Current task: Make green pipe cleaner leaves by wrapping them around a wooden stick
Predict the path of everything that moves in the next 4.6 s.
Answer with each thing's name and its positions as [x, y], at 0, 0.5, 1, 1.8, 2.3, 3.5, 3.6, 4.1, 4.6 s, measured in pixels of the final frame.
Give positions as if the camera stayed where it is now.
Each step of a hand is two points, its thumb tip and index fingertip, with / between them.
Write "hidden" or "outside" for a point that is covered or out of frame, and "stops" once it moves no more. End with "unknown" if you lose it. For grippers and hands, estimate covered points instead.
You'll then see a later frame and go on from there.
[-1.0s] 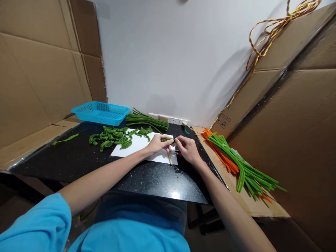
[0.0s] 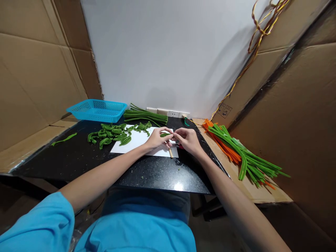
green pipe cleaner leaf: [166, 134] [165, 135] [165, 132] [170, 132] [166, 134] [169, 153] [164, 161] [154, 173] [152, 172]
left hand: [176, 136]/[174, 134] [177, 138]/[174, 136] [176, 133]/[174, 131] [173, 128]/[173, 133] [176, 132]/[175, 135] [177, 155]/[177, 162] [171, 162]/[172, 170] [161, 172]/[159, 174] [158, 164]/[160, 167]
right hand: [173, 134]/[173, 136] [172, 134]/[174, 137] [173, 131]/[172, 137] [175, 131]/[175, 136] [175, 132]/[175, 136] [170, 147]/[170, 150] [164, 154]/[164, 156] [157, 160]/[157, 159] [155, 162]/[159, 158]

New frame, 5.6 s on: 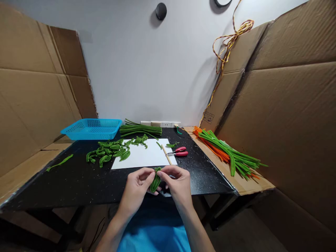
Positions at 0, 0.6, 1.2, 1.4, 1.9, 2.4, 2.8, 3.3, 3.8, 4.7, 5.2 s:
green pipe cleaner leaf: [155, 181] [159, 180] [158, 178] [158, 179] [158, 177] [158, 181] [157, 179] [155, 176] [151, 171] [153, 173] [153, 173]
left hand: [158, 173]/[157, 174] [161, 177]/[160, 173] [160, 175]/[159, 174] [161, 175]/[162, 173] [161, 173]/[159, 173] [161, 176]/[159, 178] [160, 173]/[158, 175] [163, 182]/[163, 172] [159, 174]/[157, 168] [156, 169]/[155, 179] [156, 170]/[154, 179]
right hand: [157, 171]/[160, 173] [159, 170]/[162, 170] [160, 170]/[161, 170] [159, 171]/[162, 168] [162, 170]/[160, 169] [163, 174]/[161, 176] [162, 173]/[160, 174] [164, 171]/[163, 173] [161, 174]/[161, 173] stops

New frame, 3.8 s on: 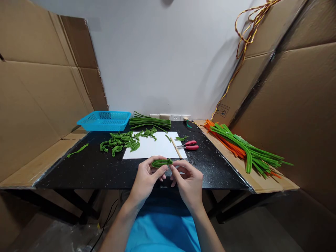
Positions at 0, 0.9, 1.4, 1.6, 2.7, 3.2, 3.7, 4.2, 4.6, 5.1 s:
green pipe cleaner leaf: [161, 163] [163, 165] [164, 165] [162, 164] [168, 163] [167, 170] [167, 171] [162, 172] [162, 170] [162, 168]
left hand: [170, 166]/[167, 160] [167, 161]/[166, 170] [167, 162]/[164, 171] [168, 163]/[164, 169] [165, 163]/[167, 160] [167, 169]/[171, 168] [168, 168]/[172, 173] [173, 170]/[172, 178] [171, 167]/[168, 176] [171, 166]/[167, 175]
right hand: [172, 166]/[171, 166] [169, 167]/[168, 160] [171, 167]/[169, 164] [172, 165]/[171, 166] [175, 162]/[175, 166] [172, 166]/[171, 170] [171, 166]/[170, 168] [171, 167]/[171, 176] [177, 165]/[172, 171] [170, 169]/[168, 172]

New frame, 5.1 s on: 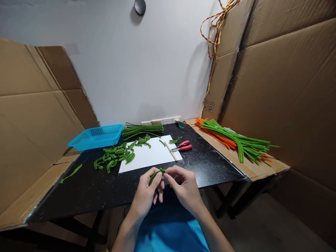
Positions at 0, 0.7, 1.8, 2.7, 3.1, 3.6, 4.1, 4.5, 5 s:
green pipe cleaner leaf: [156, 175] [154, 175] [148, 182] [153, 184] [152, 184] [155, 187] [156, 187] [157, 190] [160, 180]
left hand: [164, 172]/[163, 181] [163, 171]/[162, 176] [158, 176]/[159, 184] [163, 178]/[162, 188] [163, 180]/[160, 192] [166, 183]/[167, 194] [171, 183]/[170, 189] [162, 187]/[167, 191] [161, 180]/[165, 182]
right hand: [164, 175]/[163, 177] [164, 176]/[162, 179] [169, 182]/[156, 181] [169, 183]/[165, 182] [168, 194]/[163, 183] [171, 187]/[170, 187] [170, 181]/[175, 194] [162, 175]/[179, 187] [162, 173]/[173, 190]

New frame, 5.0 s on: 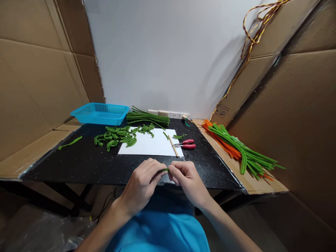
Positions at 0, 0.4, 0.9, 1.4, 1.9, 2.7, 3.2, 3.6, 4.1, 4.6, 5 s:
green pipe cleaner leaf: [163, 172] [154, 178] [153, 183] [153, 183] [154, 183] [155, 180] [151, 176] [153, 179] [155, 179] [166, 177] [170, 178]
left hand: [164, 172]/[167, 175] [164, 178]/[166, 182] [166, 183]/[163, 189] [166, 183]/[164, 189] [167, 183]/[164, 188] [165, 179]/[165, 184] [165, 175]/[158, 184] [166, 179]/[160, 187] [168, 178]/[163, 186] [162, 173]/[162, 190] [169, 180]/[167, 195]
right hand: [167, 165]/[174, 184] [173, 179]/[164, 175] [172, 186]/[166, 189] [170, 187]/[171, 195] [171, 184]/[170, 193] [170, 176]/[169, 187] [171, 183]/[165, 177] [171, 185]/[167, 188] [171, 189]/[168, 187] [173, 172]/[174, 182] [170, 170]/[176, 189]

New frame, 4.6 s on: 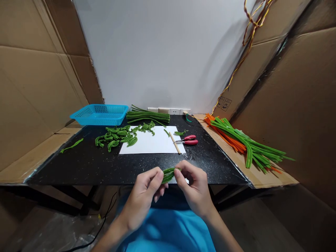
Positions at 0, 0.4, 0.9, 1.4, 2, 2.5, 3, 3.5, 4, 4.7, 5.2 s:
green pipe cleaner leaf: [168, 175] [172, 176] [173, 182] [172, 183] [172, 181] [166, 171] [167, 171] [167, 171] [161, 171] [157, 169] [158, 168]
left hand: [163, 171]/[164, 189] [170, 178]/[169, 193] [172, 178]/[169, 201] [171, 177]/[170, 180] [173, 180]/[169, 182] [166, 170]/[165, 175] [164, 174]/[166, 178] [166, 173]/[165, 177] [162, 172]/[158, 176] stops
right hand: [175, 170]/[177, 180] [171, 168]/[179, 186] [174, 166]/[180, 185] [170, 166]/[178, 184] [169, 167]/[175, 184] [166, 173]/[165, 174] [169, 175]/[166, 165] [168, 173]/[169, 159] [163, 177]/[163, 158] [166, 172]/[162, 167] [164, 173]/[160, 172]

